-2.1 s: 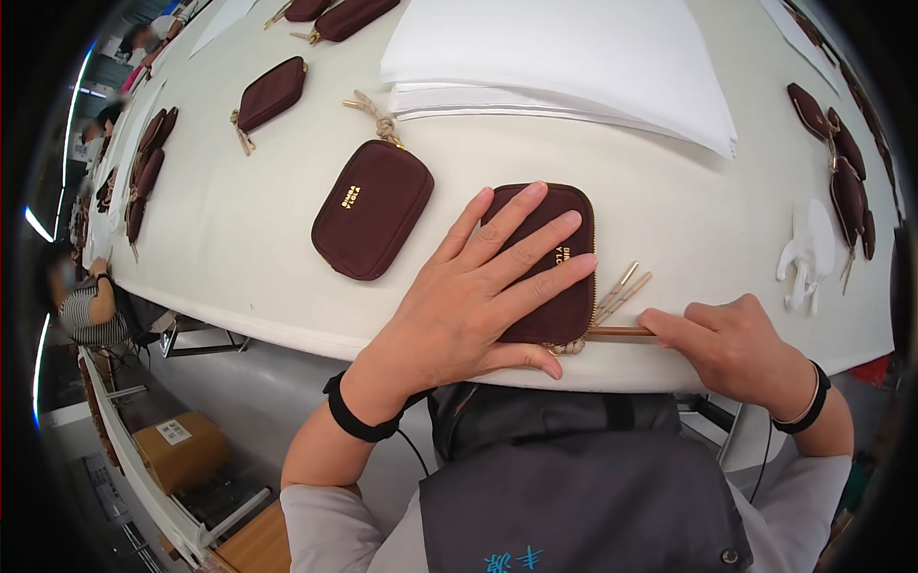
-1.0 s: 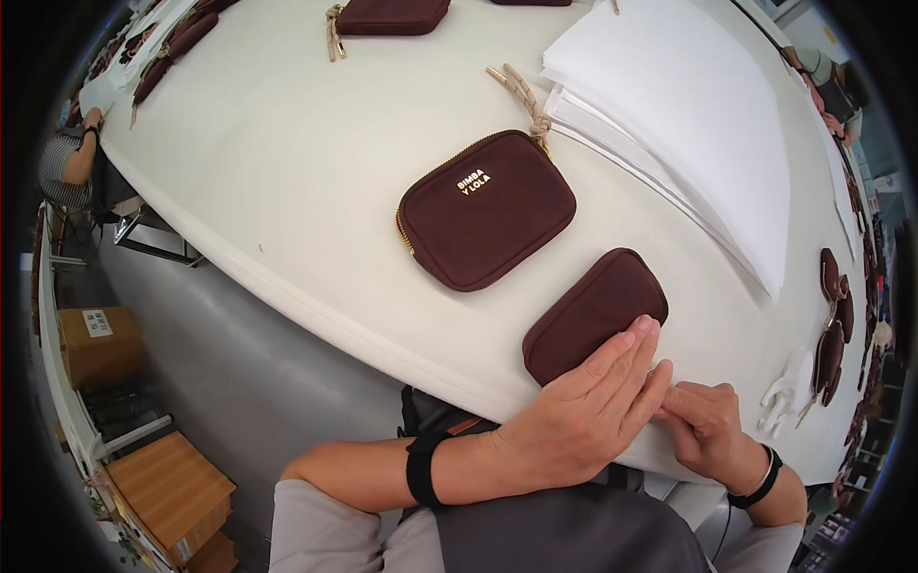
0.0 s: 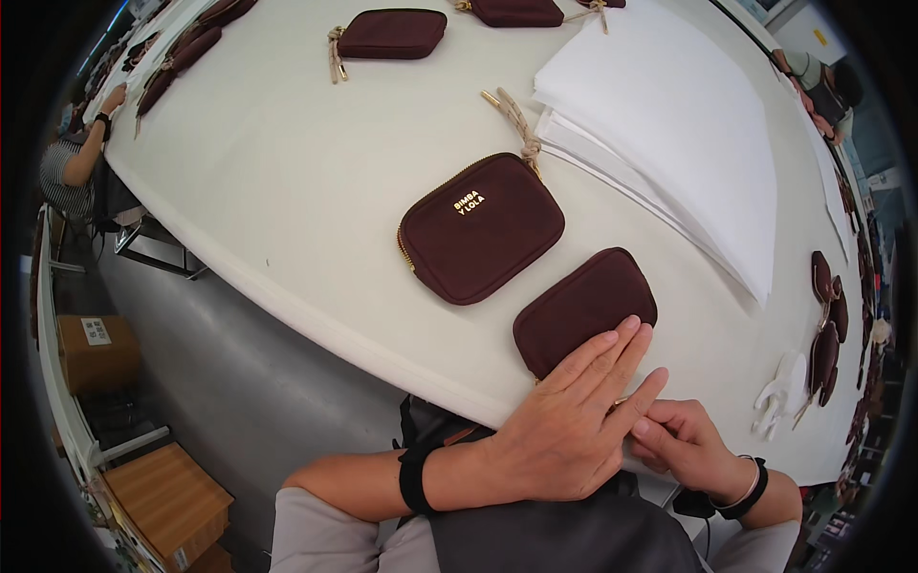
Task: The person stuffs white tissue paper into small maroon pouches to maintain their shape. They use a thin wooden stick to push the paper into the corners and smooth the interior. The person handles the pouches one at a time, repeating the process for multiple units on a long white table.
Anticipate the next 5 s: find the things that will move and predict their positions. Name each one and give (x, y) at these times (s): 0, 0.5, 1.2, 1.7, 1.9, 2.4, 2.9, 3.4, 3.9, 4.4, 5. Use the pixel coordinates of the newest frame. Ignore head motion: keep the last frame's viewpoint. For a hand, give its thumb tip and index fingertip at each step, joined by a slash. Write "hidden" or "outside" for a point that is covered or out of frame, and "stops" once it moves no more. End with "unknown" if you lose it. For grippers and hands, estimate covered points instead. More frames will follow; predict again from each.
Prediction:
maroon zip pouch: (585, 312) (579, 298) (595, 316) (547, 341) (544, 347) (560, 355) (570, 352) (581, 345) (595, 349) (589, 370) (578, 309)
thin wooden stick: hidden hidden (602, 376) (617, 390) (611, 401) (607, 410) (567, 374) (633, 366) (628, 357) (638, 388) (759, 298)
left hand: (614, 432)/(659, 365) (605, 432)/(664, 381) (581, 370)/(598, 281) (498, 353)/(515, 236) (496, 358)/(510, 238) (514, 379)/(550, 268) (528, 369)/(573, 285) (532, 370)/(597, 325) (586, 407)/(603, 333) (597, 359)/(586, 273) (546, 261)/(531, 212)
right hand: (638, 422)/(610, 433) (629, 413)/(607, 425) (698, 405)/(693, 381) (690, 419)/(692, 374) (684, 429)/(683, 388) (675, 435)/(675, 387) (644, 412)/(634, 376) (706, 415)/(704, 385) (686, 402)/(689, 377) (693, 428)/(696, 408) (785, 381)/(803, 345)

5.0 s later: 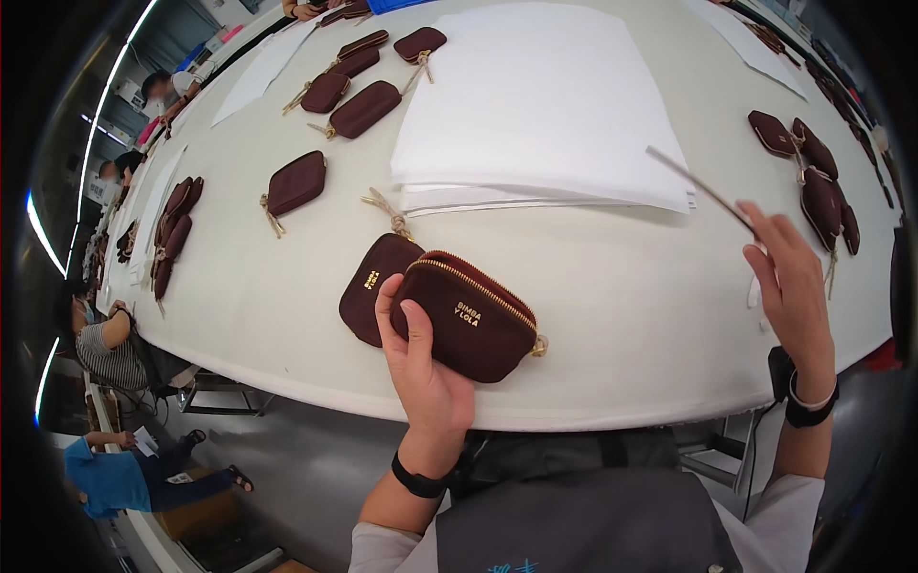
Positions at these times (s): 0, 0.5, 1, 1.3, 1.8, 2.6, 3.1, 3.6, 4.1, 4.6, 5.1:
maroon zip pouch: (466, 318) (541, 309) (549, 357) (548, 346) (553, 387) (551, 377) (602, 412) (592, 468) (575, 449) (566, 439) (570, 446)
thin wooden stick: (714, 198) (773, 166) stops
white tissue paper sheet: (538, 103) (538, 103) (538, 103) (538, 103) (517, 99) (516, 108) (435, 253) (530, 297) (531, 287) (512, 276) (525, 286)
left hand: (412, 301)/(402, 272) (495, 346)/(481, 300) (496, 376)/(509, 368) (503, 369)/(508, 359) (525, 363)/(521, 343) (519, 354)/(516, 340) (523, 408)/(522, 401) (525, 450)/(530, 445) (552, 433)/(551, 415) (557, 428)/(549, 413) (557, 443)/(544, 422)
right hand: (743, 264)/(736, 218) (599, 345)/(583, 319) (601, 384)/(586, 366) (599, 364)/(588, 341) (580, 198)/(557, 162) (583, 120)/(583, 120) (592, 357)/(558, 326) (597, 448)/(593, 445) (595, 444)/(589, 444) (573, 420)/(598, 430) (605, 479)/(574, 447)

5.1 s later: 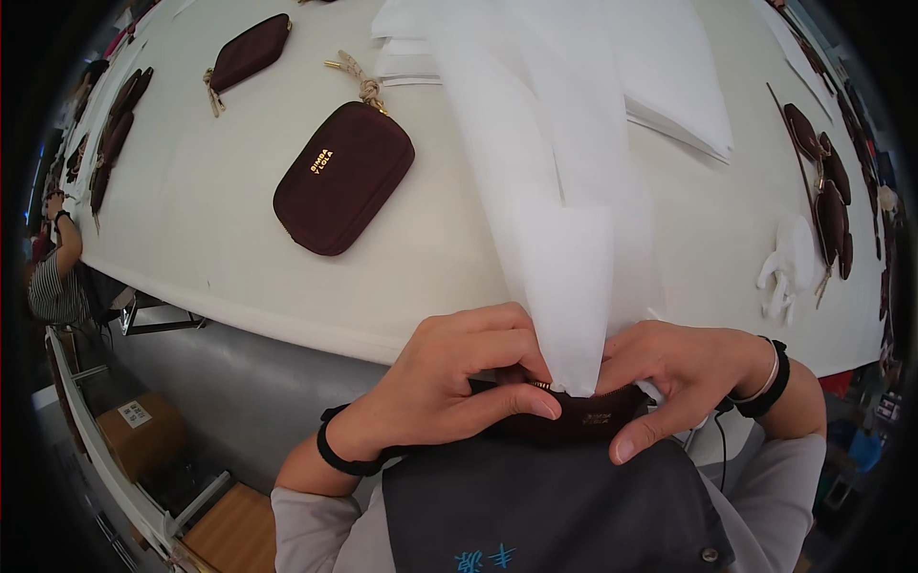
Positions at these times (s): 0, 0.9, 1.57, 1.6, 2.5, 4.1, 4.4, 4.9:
maroon zip pouch: (571, 414) (550, 391) (526, 388) (529, 388) (568, 419) (571, 460) (619, 386) (609, 401)
white tissue paper sheet: (552, 193) (503, 169) (553, 161) (568, 162) (616, 181) (632, 289) (698, 186) (637, 168)
left hand: (555, 408)/(541, 379) (539, 379)/(527, 350) (531, 364)/(519, 342) (530, 362)/(518, 340) (565, 380)/(559, 358) (547, 477)/(556, 452) (579, 402)/(620, 344) (540, 392)/(572, 370)
right hand: (612, 464)/(571, 412) (567, 401)/(535, 330) (542, 429)/(547, 388) (552, 423)/(547, 380) (610, 412)/(614, 395) (590, 449)/(599, 434) (649, 367)/(665, 346) (664, 351)/(675, 312)

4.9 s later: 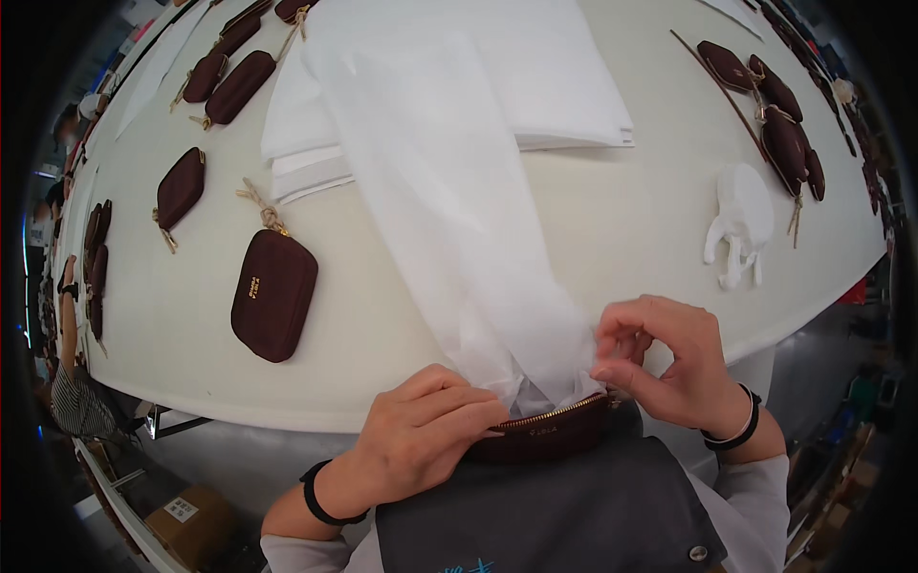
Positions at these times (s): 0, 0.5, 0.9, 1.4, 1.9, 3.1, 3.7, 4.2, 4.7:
maroon zip pouch: (542, 431) (532, 435) (531, 437) (529, 431) (535, 432) (539, 411) (532, 434) (557, 419) (569, 408)
white tissue paper sheet: (459, 236) (536, 219) (477, 270) (453, 260) (455, 261) (475, 231) (589, 257) (540, 253) (561, 246)
left hand: (485, 431)/(499, 410) (490, 432)/(498, 401) (484, 436)/(484, 410) (484, 437)/(479, 391) (487, 438)/(470, 405) (483, 403)/(471, 388) (493, 428)/(473, 410) (497, 409)/(481, 394) (467, 373)/(461, 317)
right hand: (591, 372)/(593, 331) (565, 394)/(537, 370) (561, 380)/(545, 357) (580, 379)/(585, 368) (595, 418)/(594, 394) (579, 377)/(567, 338) (598, 432)/(596, 409) (603, 383)/(611, 374) (615, 369)/(614, 369)

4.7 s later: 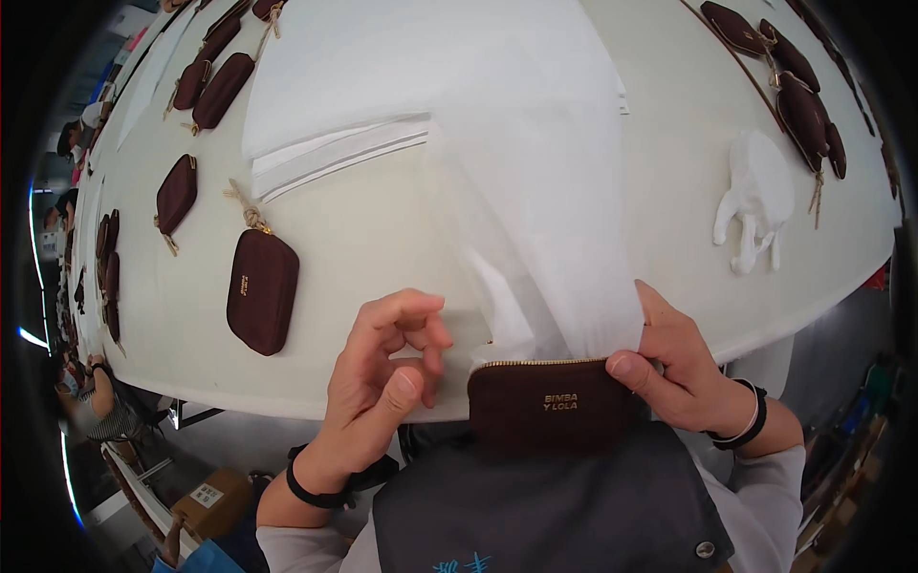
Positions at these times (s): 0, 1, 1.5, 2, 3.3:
maroon zip pouch: (554, 405) (537, 420) (541, 434) (537, 424) (524, 433)
white tissue paper sheet: (545, 229) (512, 223) (511, 295) (524, 310) (520, 386)
left hand: (434, 371)/(435, 310) (474, 388)/(474, 380) (509, 452)/(502, 381) (508, 436)/(487, 391) (527, 411)/(532, 341)
right hand: (603, 366)/(606, 363) (569, 373)/(560, 350) (564, 386)/(559, 364) (568, 354)/(541, 337) (556, 418)/(545, 374)

